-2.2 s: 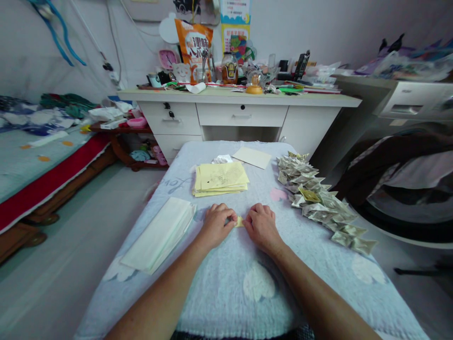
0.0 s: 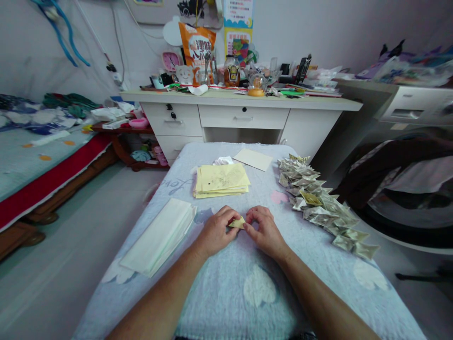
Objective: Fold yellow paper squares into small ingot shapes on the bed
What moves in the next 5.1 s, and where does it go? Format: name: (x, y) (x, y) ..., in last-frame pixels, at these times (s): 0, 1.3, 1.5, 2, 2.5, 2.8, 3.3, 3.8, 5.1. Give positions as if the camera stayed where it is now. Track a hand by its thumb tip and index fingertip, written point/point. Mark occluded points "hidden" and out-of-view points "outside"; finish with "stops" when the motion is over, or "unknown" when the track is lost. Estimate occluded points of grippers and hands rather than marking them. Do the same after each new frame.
left hand: (237, 227)/(240, 223) (243, 228)/(245, 217) (242, 225)/(245, 216) (240, 221)/(240, 212) (243, 223)/(239, 209) (243, 226)/(240, 217) (244, 228)/(241, 226) (246, 228)/(238, 224) (238, 224)/(240, 223)
right hand: (244, 225)/(247, 225) (245, 223)/(247, 218) (247, 224)/(246, 218) (250, 225)/(238, 218) (248, 225)/(244, 220) (243, 224)/(243, 225) (244, 222)/(245, 226) (241, 224)/(243, 229) (245, 226)/(246, 222)

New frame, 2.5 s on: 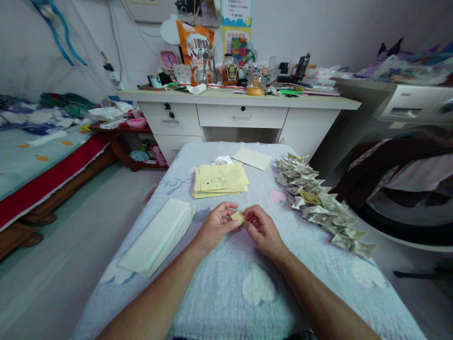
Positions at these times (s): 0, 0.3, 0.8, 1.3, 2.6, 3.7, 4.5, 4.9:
small folded yellow paper: (238, 217) (239, 220) (240, 222) (241, 223) (240, 226) stops
left hand: (241, 223)/(237, 209) (242, 226)/(238, 217) (243, 227)/(239, 225) (245, 227)/(237, 224) (237, 223)/(238, 223) (241, 231)/(241, 234) (236, 228)/(237, 232) (234, 228)/(236, 231)
right hand: (247, 224)/(243, 220) (241, 223)/(242, 224) (243, 221)/(244, 225) (240, 224)/(242, 228) (244, 226)/(245, 221) (245, 230)/(242, 230) (242, 228)/(239, 229) (247, 226)/(245, 227)

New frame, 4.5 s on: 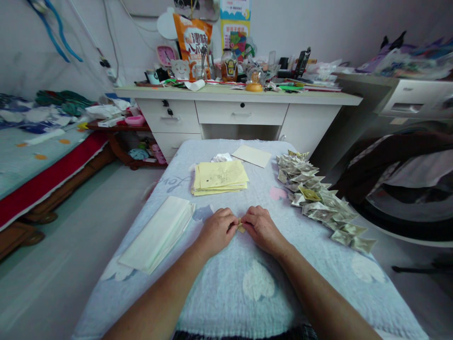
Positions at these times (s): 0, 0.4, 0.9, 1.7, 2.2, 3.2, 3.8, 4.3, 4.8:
left hand: (236, 225)/(237, 229) (234, 225)/(236, 228) (235, 223)/(235, 226) (234, 223)/(234, 225) (231, 216)/(233, 219) (238, 223)/(235, 221) (238, 223)/(236, 219) (239, 225)/(240, 222) (240, 224)/(242, 217)
right hand: (242, 225)/(239, 226) (247, 223)/(245, 224) (246, 222)/(246, 224) (243, 220)/(247, 223) (242, 221)/(247, 223) (245, 221)/(249, 220) (245, 221)/(248, 220) (244, 225)/(245, 221) (243, 223)/(242, 226)

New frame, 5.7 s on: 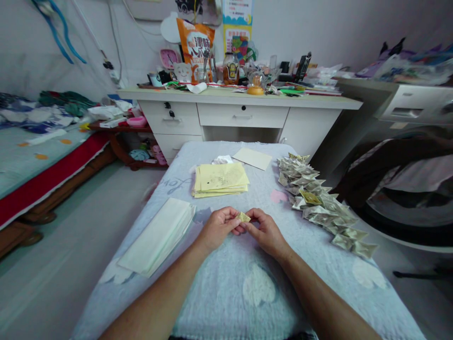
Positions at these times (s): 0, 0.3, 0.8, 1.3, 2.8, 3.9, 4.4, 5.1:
left hand: (243, 220)/(242, 220) (243, 220)/(244, 221) (236, 227)/(240, 228) (236, 225)/(242, 229) (240, 228)/(239, 232) (237, 227)/(236, 229) (235, 226)/(236, 229) (242, 225)/(244, 224)
right hand: (243, 223)/(244, 224) (245, 224)/(245, 225) (249, 228)/(244, 226) (252, 228)/(245, 225) (246, 227)/(245, 228) (246, 222)/(246, 225) stops

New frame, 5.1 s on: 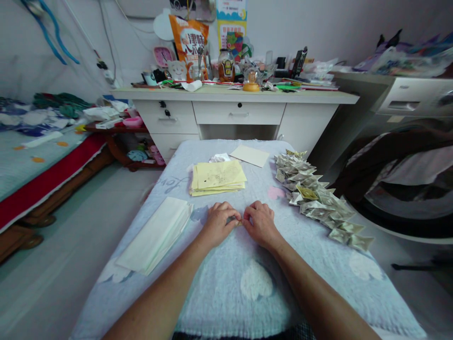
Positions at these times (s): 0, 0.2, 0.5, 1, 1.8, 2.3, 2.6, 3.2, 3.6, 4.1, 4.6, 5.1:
small folded yellow paper: (240, 222) (239, 222) (238, 222) (238, 223) (239, 223) (238, 221) (239, 220) (241, 219) (238, 220) (237, 213) stops
left hand: (239, 222)/(242, 221) (238, 223)/(241, 221) (236, 224)/(240, 222) (238, 223)/(241, 222) (239, 222)/(240, 222) (237, 224)/(238, 215) (234, 226)/(238, 214) (237, 218)/(239, 220) (235, 218)/(238, 221) (230, 211)/(232, 211) (231, 208)/(228, 209) (238, 219)/(236, 212)
right hand: (243, 220)/(245, 221) (240, 219)/(245, 218) (236, 218)/(245, 211) (246, 220)/(243, 208) (244, 219)/(244, 204) (242, 220)/(242, 204) (240, 225)/(241, 215) (242, 221)/(239, 218) (242, 221)/(238, 220) (246, 214)/(243, 216) (243, 217)/(242, 210) (242, 217)/(240, 218)

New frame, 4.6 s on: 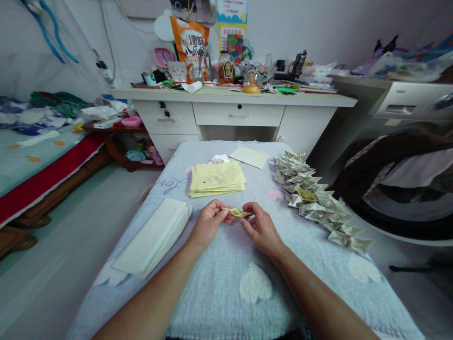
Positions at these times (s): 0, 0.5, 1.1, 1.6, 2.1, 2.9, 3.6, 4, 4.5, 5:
small folded yellow paper: (237, 213) (236, 216) (235, 219) (236, 221) (240, 220) (240, 214) (238, 223) stops
left hand: (230, 209)/(227, 211) (237, 221)/(235, 214) (234, 218)/(234, 220) (236, 219)/(235, 222) (238, 222)/(236, 224) (236, 217)/(235, 217) (238, 219)/(237, 216) (240, 222)/(238, 216) stops
right hand: (242, 219)/(241, 212) (241, 219)/(239, 220) (241, 219)/(240, 223) (239, 223)/(239, 225) (238, 223)/(240, 226) (240, 217)/(243, 218) stops

